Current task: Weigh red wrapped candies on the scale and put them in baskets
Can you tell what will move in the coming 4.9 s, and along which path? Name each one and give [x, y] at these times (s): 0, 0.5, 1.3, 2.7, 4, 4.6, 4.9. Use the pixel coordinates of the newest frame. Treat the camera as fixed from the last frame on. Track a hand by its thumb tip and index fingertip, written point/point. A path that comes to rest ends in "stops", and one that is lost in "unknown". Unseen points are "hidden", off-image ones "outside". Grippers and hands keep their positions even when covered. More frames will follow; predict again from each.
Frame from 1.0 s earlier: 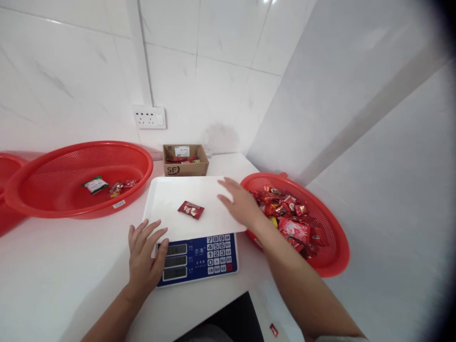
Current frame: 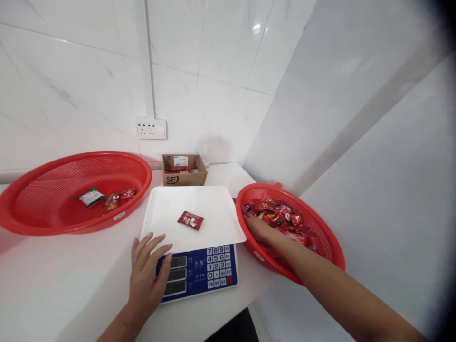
red candy with white lettered label: hidden [251, 201] [196, 229] stops
small dark red and brown candy: hidden [257, 214] [215, 214] [201, 211] stops
red candy with gold character: hidden hidden hidden hidden hidden [256, 205] [230, 216]
right hand: [241, 222]/[235, 220] [250, 197]/[243, 193] [214, 224]/[212, 205] [245, 234]/[234, 229] [257, 238]/[255, 238] [265, 203]/[265, 204] [244, 210]/[243, 211]

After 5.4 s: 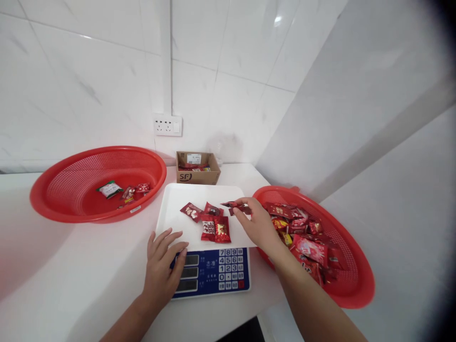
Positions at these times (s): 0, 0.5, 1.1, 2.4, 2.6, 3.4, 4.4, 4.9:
red candy with gold character: [222, 229] [222, 229] [222, 229] [191, 271] [193, 271] stops
small dark red and brown candy: [232, 204] [225, 204] [226, 203] [226, 204] [228, 202] [229, 217] [224, 236] [224, 236]
dark red candy with white picture: [244, 208] [242, 211] [234, 221] [231, 228] [231, 228] hidden [236, 219] [241, 216]
left hand: [180, 250]/[187, 246] [180, 251]/[187, 247] [180, 250]/[187, 247] [184, 275]/[192, 267] [186, 275]/[194, 268] [188, 272]/[196, 269] [190, 271]/[197, 268] [189, 271]/[196, 265]
right hand: [235, 208]/[234, 205] [244, 214]/[235, 203] [228, 220]/[226, 209] [227, 216]/[223, 205] [224, 206]/[220, 201] [223, 218]/[220, 213] [236, 220]/[233, 205] [239, 217]/[239, 202]

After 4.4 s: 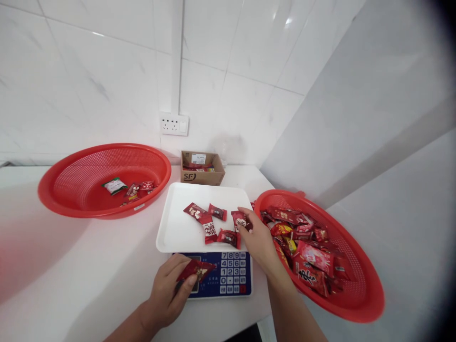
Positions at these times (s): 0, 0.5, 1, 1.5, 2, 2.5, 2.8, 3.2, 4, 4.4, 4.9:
dark red candy with white picture: [195, 212] [195, 212] [195, 212] [195, 212] [195, 212] [195, 212] [195, 212] [191, 212] [224, 207] [212, 201] [212, 201]
dark red candy with white picture: [240, 221] [246, 219] [239, 220] [241, 226] [248, 217] [242, 215] [239, 214] [234, 212] stops
right hand: [240, 223]/[237, 207] [244, 220]/[244, 205] [247, 217]/[242, 205] [249, 221]/[242, 209] [238, 216]/[243, 202] [213, 228]/[215, 209] [211, 219]/[211, 204] [195, 218]/[192, 206] [220, 219]/[221, 205] [211, 223]/[211, 208] [201, 236]/[199, 223]

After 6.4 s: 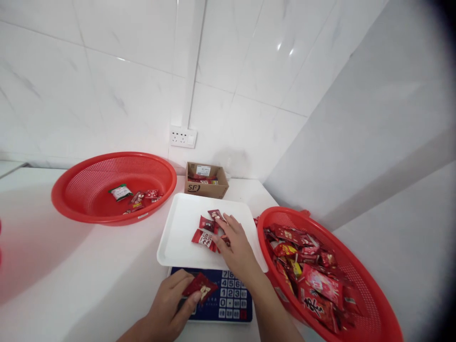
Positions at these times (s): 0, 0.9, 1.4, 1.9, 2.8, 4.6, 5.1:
red candy with gold character: [201, 288] [219, 228] stops
red plastic basket: hidden hidden hidden [5, 251] hidden hidden [120, 210]
left hand: [196, 290]/[201, 293] [194, 290]/[201, 293] [195, 292]/[203, 293] [208, 296]/[216, 296] unknown
right hand: [215, 237]/[214, 220] [234, 236]/[232, 227] [241, 262]/[234, 255] [260, 298]/[253, 308] unknown

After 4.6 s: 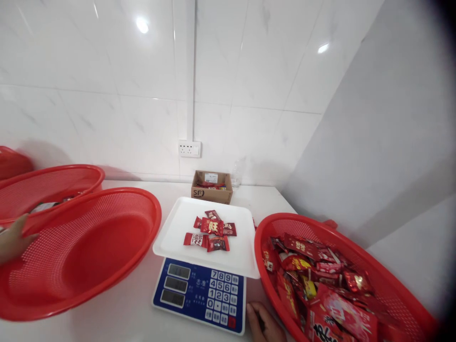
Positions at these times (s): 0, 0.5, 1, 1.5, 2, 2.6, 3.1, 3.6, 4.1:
red candy with gold character: [212, 227] [212, 227] [212, 227] [218, 227] [211, 228] [164, 192] [155, 204] stops
small dark red and brown candy: [218, 244] [218, 244] [218, 244] [218, 244] [218, 244] [218, 244] [218, 244] [238, 245] [243, 241]

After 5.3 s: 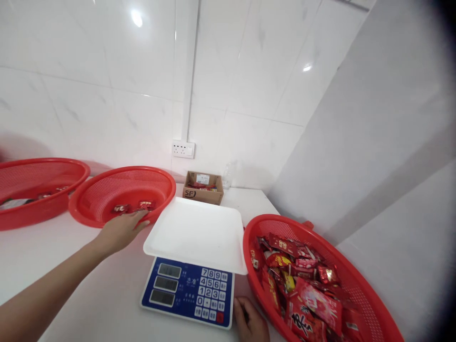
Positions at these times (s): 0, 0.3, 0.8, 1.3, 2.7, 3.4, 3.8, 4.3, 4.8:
large pink candy packet: [318, 303] [318, 303] [318, 303] [311, 298] [189, 246] stops
orange-red candy packet: hidden hidden hidden hidden hidden [269, 233] [217, 231] [221, 234] [221, 234]
small red and black candy: hidden hidden hidden hidden hidden hidden [229, 231] [215, 251] [215, 251]
right hand: [235, 299]/[229, 308] [235, 297]/[230, 308] [249, 328]/[240, 336] [321, 303]/[320, 288] [259, 282]/[252, 273] [271, 230]/[274, 220] [217, 234]/[220, 213] [256, 270]/[251, 260] [253, 268]/[246, 256]

